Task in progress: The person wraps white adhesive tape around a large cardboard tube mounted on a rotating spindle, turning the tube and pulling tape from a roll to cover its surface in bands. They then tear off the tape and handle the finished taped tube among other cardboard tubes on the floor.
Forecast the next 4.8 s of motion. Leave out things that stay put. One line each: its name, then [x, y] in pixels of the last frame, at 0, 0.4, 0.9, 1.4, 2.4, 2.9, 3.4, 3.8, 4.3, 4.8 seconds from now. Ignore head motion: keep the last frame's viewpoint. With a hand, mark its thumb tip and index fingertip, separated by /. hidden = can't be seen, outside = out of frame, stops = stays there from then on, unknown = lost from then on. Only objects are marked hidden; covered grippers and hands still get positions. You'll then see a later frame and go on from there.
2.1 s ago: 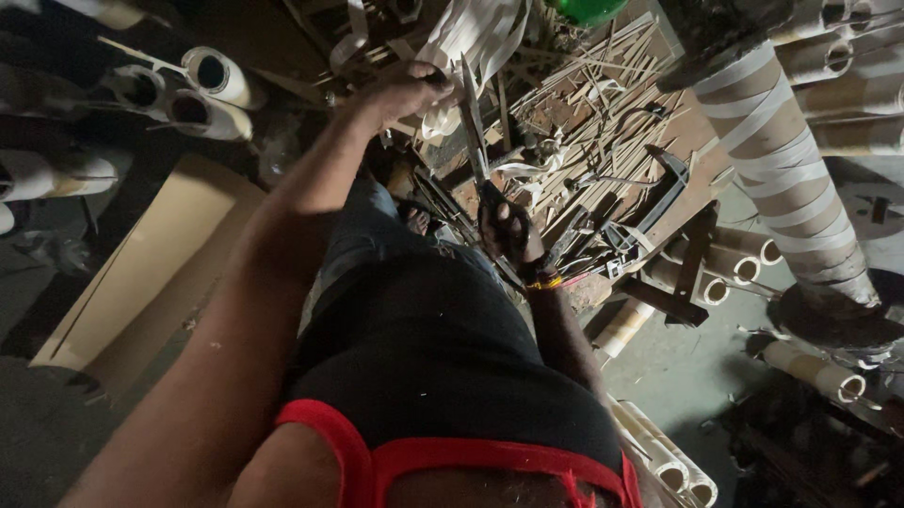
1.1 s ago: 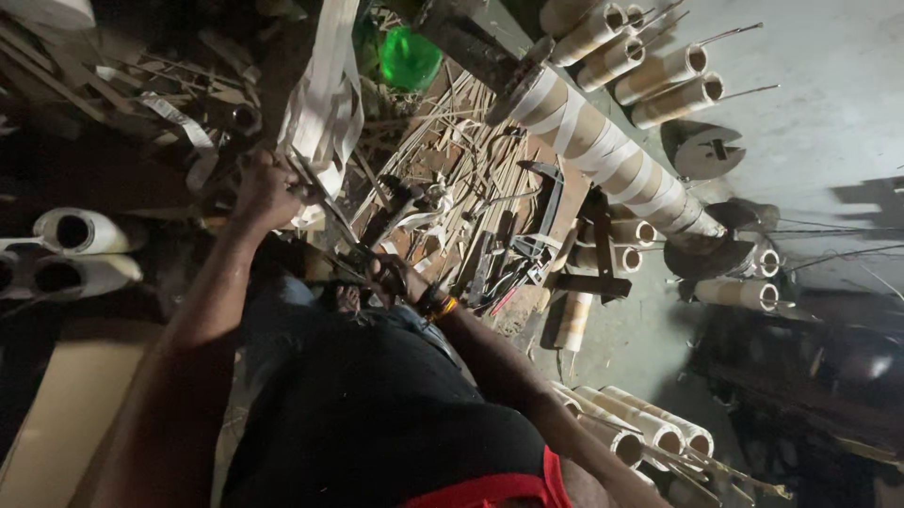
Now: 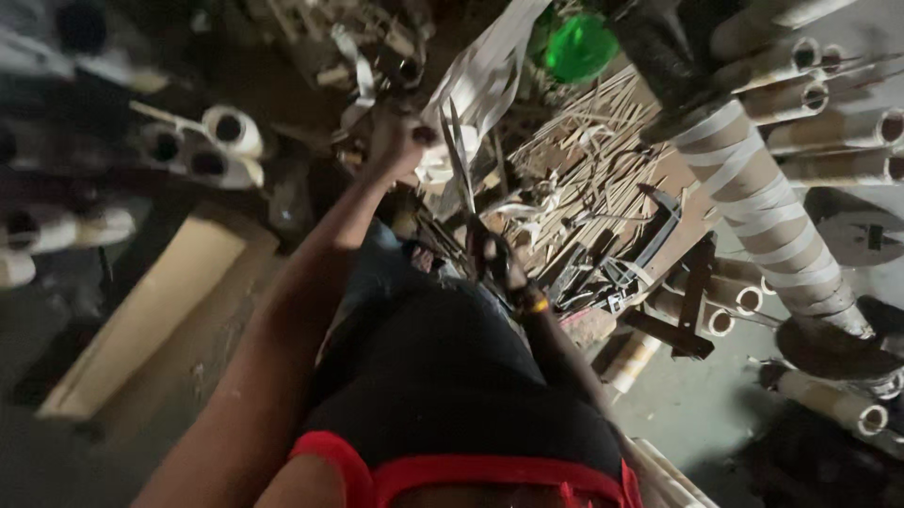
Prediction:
large black-handled scissors: [470, 212] [531, 212] [528, 116] [519, 129] [510, 133] stops
bundle of white tape strips: [473, 85] [484, 67] [508, 61] [509, 64] [528, 50] [603, 76] [610, 195] [308, 223] [352, 189] [363, 172]
left hand: [431, 131]/[424, 118] [450, 55]/[433, 13] outside outside outside outside unknown
right hand: [492, 238]/[472, 240] [517, 237]/[517, 235] [504, 121]/[515, 119] [486, 152]/[504, 140] [514, 199]/[529, 189] [679, 17]/outside [722, 160]/[814, 106] [326, 255]/[321, 211] [365, 180]/[375, 147] [363, 169]/[377, 156]

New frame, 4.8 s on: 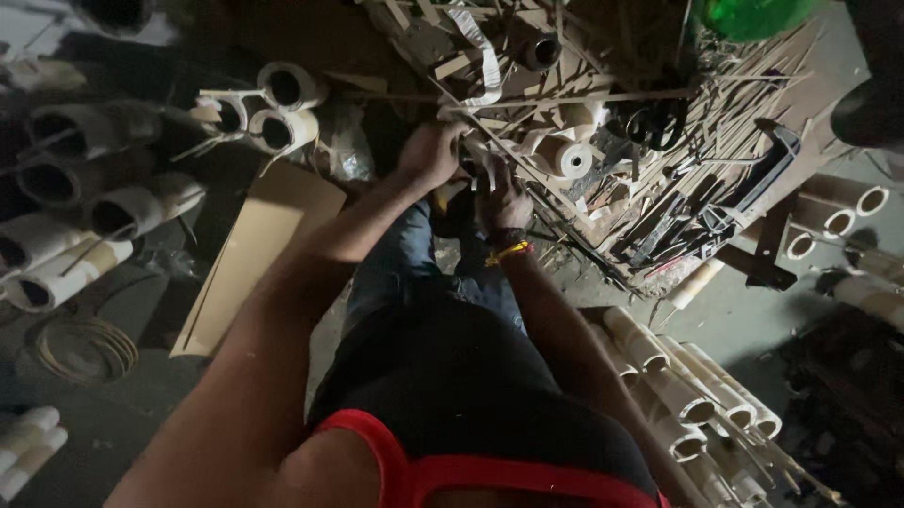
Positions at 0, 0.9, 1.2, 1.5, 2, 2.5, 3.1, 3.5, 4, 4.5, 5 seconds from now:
bundle of white tape strips: [475, 162] [468, 171] [445, 135] [455, 116] [462, 112] [469, 133] [452, 119] [451, 120] [460, 123] [455, 129] [472, 109]
left hand: [463, 136]/[471, 124] [472, 132]/[478, 132] [404, 146]/[415, 155] [384, 197]/[391, 207] [443, 219]/[453, 217] [434, 239]/[446, 220] [451, 216]/[470, 201] [466, 196]/[469, 182] [483, 182]/[479, 192] [482, 167]/[492, 166] [452, 114]/[460, 105]
right hand: [478, 162]/[492, 144] [449, 232]/[449, 219] [469, 162]/[478, 144] [467, 149]/[468, 137] [479, 134]/[486, 118] [480, 140]/[488, 124] [463, 140]/[474, 121] [462, 137]/[468, 124] [499, 126]/[506, 127] [534, 123]/[531, 115] [493, 198]/[494, 191]

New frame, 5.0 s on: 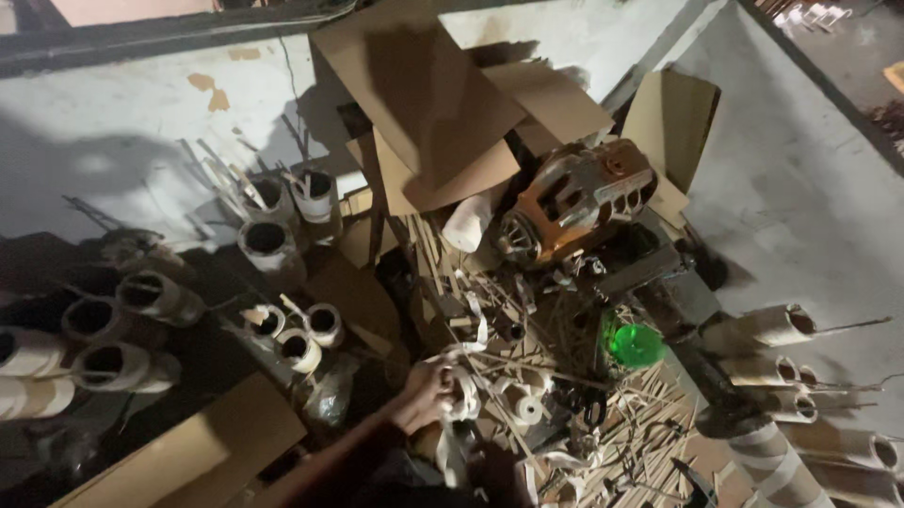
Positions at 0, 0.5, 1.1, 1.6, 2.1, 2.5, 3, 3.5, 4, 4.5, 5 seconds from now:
single white tape strip: [452, 459] [484, 428] outside outside outside outside outside outside outside outside outside
left hand: [456, 368]/[461, 367] [446, 464]/[452, 454] outside outside outside outside outside outside outside outside outside
right hand: [467, 442]/[468, 438] [565, 398]/[548, 390] outside outside outside outside outside outside outside outside outside

